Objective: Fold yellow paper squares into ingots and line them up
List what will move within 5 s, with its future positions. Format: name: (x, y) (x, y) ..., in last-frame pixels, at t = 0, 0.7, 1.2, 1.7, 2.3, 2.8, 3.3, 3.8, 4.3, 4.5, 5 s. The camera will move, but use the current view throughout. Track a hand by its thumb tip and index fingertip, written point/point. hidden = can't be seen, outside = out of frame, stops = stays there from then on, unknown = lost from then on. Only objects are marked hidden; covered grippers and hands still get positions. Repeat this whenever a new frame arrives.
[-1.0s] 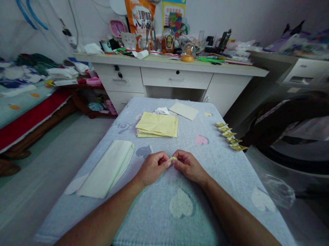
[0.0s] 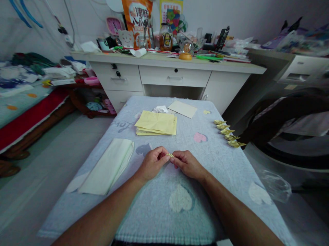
left hand: (170, 155)/(167, 159) (171, 156)/(168, 159) (170, 158)/(167, 161) (171, 155)/(169, 158) (167, 155)/(169, 156) (168, 157)/(170, 159) (163, 148)/(162, 150) (165, 146)/(161, 149) (172, 158)/(169, 149) (170, 155)/(170, 157) (172, 157)/(171, 158)
right hand: (170, 159)/(173, 166) (169, 160)/(173, 166) (169, 160)/(175, 167) (171, 158)/(172, 164) (173, 159)/(169, 154) (173, 157)/(171, 159) (180, 149)/(180, 151) (174, 155)/(175, 144) (174, 153)/(174, 156) (172, 156)/(172, 155) (171, 158)/(173, 161)

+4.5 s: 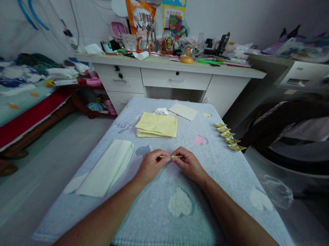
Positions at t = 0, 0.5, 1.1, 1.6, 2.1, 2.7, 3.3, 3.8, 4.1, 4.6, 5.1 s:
left hand: (170, 158)/(170, 159) (172, 160)/(171, 160) (168, 157)/(164, 163) (170, 158)/(170, 160) (169, 157)/(167, 160) (169, 157)/(168, 160) (169, 154)/(167, 155) (171, 156)/(172, 155) (171, 156)/(173, 157) (173, 157)/(170, 153) (173, 157)/(172, 152)
right hand: (172, 158)/(172, 158) (171, 160)/(173, 163) (176, 156)/(176, 160) (171, 160)/(172, 157) (173, 157)/(174, 160) (172, 159)/(173, 163) (174, 156)/(176, 149) (175, 156)/(176, 153) (174, 157)/(177, 155) (173, 157)/(178, 157) (176, 160)/(172, 159)

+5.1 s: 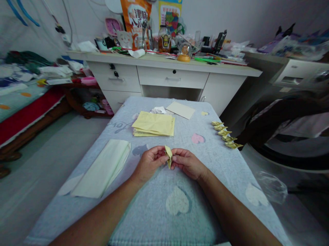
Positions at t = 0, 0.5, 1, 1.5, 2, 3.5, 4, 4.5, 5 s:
folded yellow paper ingot: (169, 156) (169, 161) (169, 159) (167, 158) (166, 160) (186, 151) (196, 153) (202, 153) (236, 153)
left hand: (170, 156)/(169, 151) (167, 157)/(169, 153) (168, 157)/(167, 153) (167, 160)/(169, 154) (162, 158)/(168, 157) (165, 155)/(166, 151) (165, 157)/(166, 153) stops
right hand: (173, 159)/(169, 158) (172, 162)/(167, 161) (172, 167)/(168, 161) (172, 159)/(170, 159) (171, 162)/(168, 162) (196, 147)/(193, 149) (208, 154)/(202, 151) (212, 151)/(209, 152) (246, 154)/(242, 154)

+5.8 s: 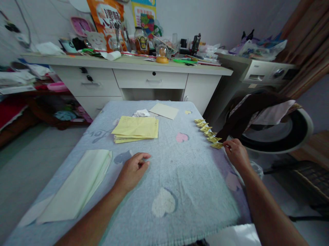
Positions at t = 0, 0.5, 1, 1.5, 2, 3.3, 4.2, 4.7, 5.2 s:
yellow paper sheet: (136, 126) (136, 126) (136, 126) (134, 126) (133, 126) (136, 122) (164, 107) (162, 112) (161, 112)
left hand: (150, 162)/(151, 158) (149, 162)/(151, 158) (148, 162)/(151, 158) (145, 160)/(148, 156) stops
right hand: (226, 146)/(222, 145) (223, 137)/(219, 136) (157, 142)/(155, 138) (144, 138)/(145, 131) (140, 140)/(144, 133) (146, 129)/(146, 132) (173, 113)/(169, 111) (171, 121)/(167, 115) (146, 138)/(146, 126)

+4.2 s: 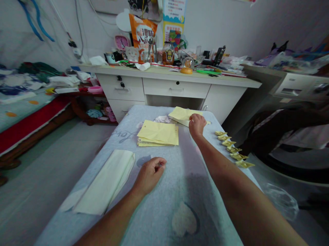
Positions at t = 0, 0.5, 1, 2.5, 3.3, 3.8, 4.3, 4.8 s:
creased yellow paper sheet: (158, 132) (158, 132) (157, 132) (175, 169) (175, 168) (176, 167) (177, 165) (179, 163)
left hand: (164, 166)/(167, 164) (165, 166)/(168, 166) (165, 166)/(169, 164) (168, 165)/(163, 151) (165, 166)/(166, 157) (164, 165)/(165, 160) (165, 167)/(166, 159) (163, 168)/(167, 168)
right hand: (193, 122)/(189, 120) (190, 130)/(186, 124) (165, 145)/(166, 132) (187, 163)/(189, 161) (189, 171)/(187, 167) (190, 168)/(188, 166) (191, 166)/(189, 161) (196, 166)/(190, 165)

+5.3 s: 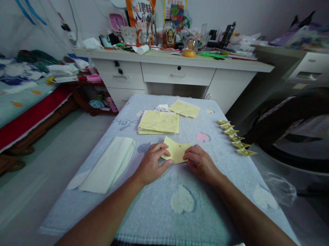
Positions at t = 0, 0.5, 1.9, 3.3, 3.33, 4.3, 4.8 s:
left hand: (170, 160)/(170, 158) (163, 157)/(168, 151) (169, 162)/(170, 162) (168, 159)/(170, 159) (168, 159)/(170, 159) (169, 159)/(170, 159) (169, 159)/(175, 155)
right hand: (190, 161)/(183, 161) (186, 163)/(179, 159) (179, 159)/(182, 162) (180, 157)/(184, 160) stops

